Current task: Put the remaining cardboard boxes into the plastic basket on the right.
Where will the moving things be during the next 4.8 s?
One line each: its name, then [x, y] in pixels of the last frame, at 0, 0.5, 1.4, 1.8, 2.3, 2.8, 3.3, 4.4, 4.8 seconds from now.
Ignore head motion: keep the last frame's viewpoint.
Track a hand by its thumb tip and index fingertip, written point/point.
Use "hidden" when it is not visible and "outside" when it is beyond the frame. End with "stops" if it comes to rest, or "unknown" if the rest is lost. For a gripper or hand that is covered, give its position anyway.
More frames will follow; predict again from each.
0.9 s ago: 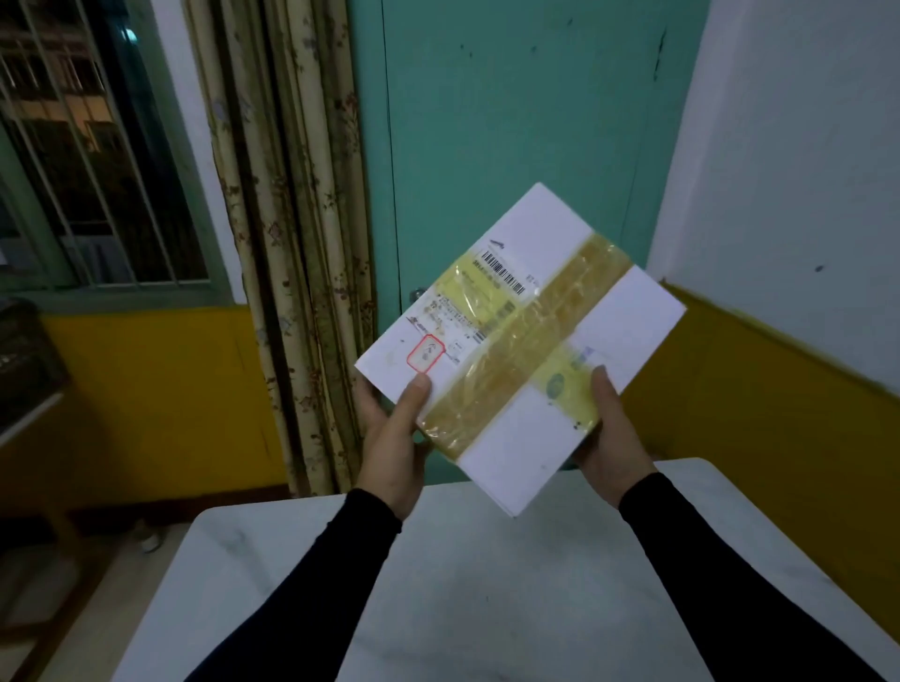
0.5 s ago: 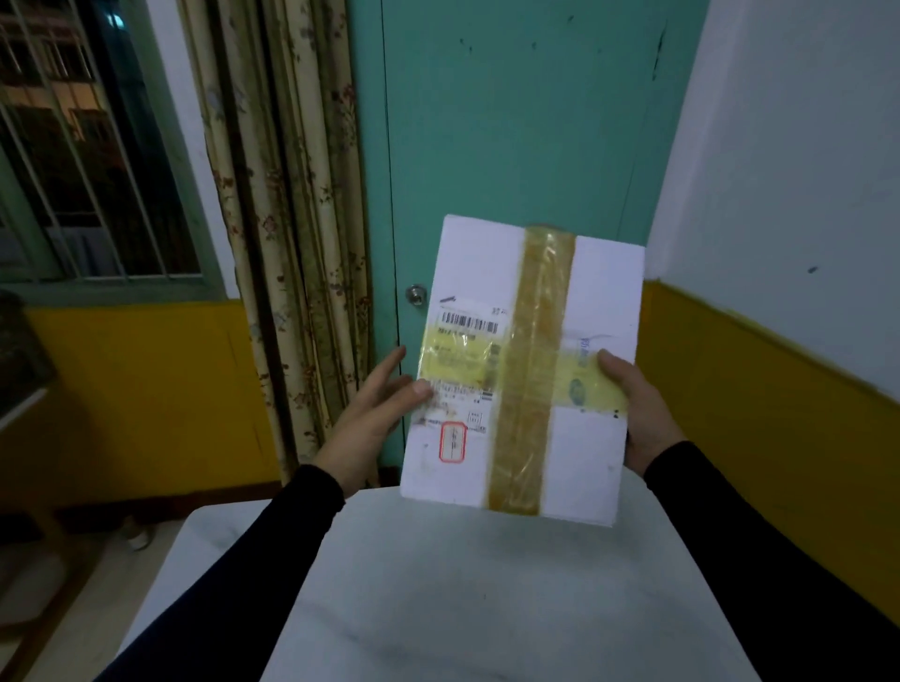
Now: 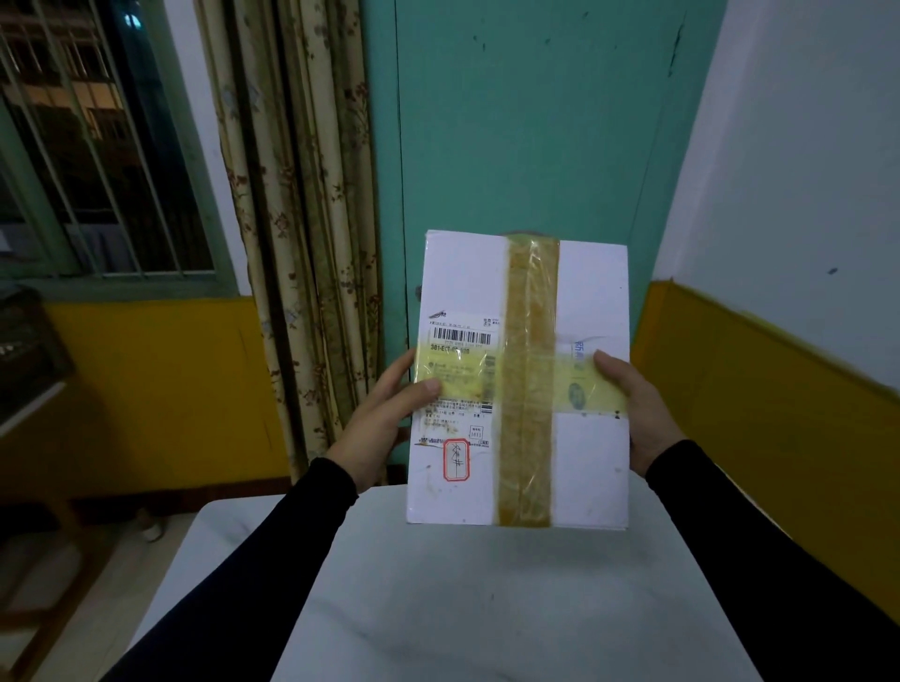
white cardboard box with yellow tape: [523, 380] [437, 398] outside outside outside outside outside outside outside
left hand: [439, 384]/[432, 349] [350, 399]/[357, 390] unknown
right hand: [589, 360]/[567, 358] [519, 371]/[484, 385] outside outside outside outside outside outside outside

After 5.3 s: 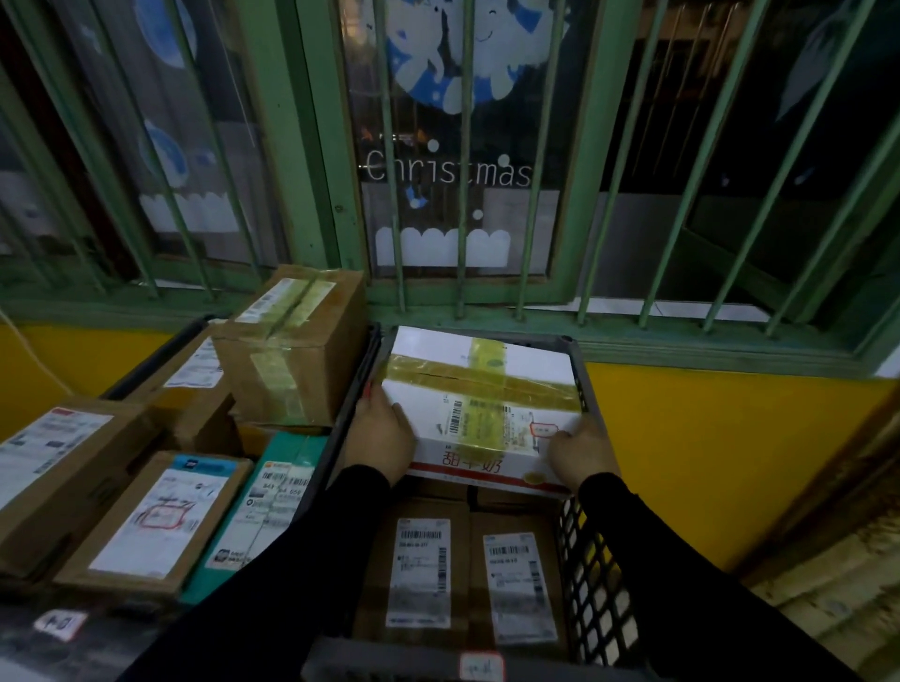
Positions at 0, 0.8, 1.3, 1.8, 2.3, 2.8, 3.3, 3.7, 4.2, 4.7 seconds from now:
white cardboard box with yellow tape: [481, 406] [480, 412] [480, 421] [478, 424] [483, 377] [484, 415] [475, 427] stops
left hand: [392, 405]/[380, 390] [437, 416]/[391, 382] [436, 471]/[412, 392] [437, 475]/[411, 392] [452, 389]/[405, 328] [445, 406]/[405, 381] [437, 428]/[407, 398] [445, 437]/[418, 399] [452, 467]/[444, 419] [457, 483]/[459, 463]
right hand: [566, 431]/[586, 411] [552, 423]/[566, 410] [507, 484]/[534, 420] [504, 486]/[545, 418] [517, 451]/[550, 388] [519, 471]/[540, 408] [510, 481]/[525, 427] [503, 474]/[523, 430] [500, 473]/[515, 423] [489, 467]/[500, 427]

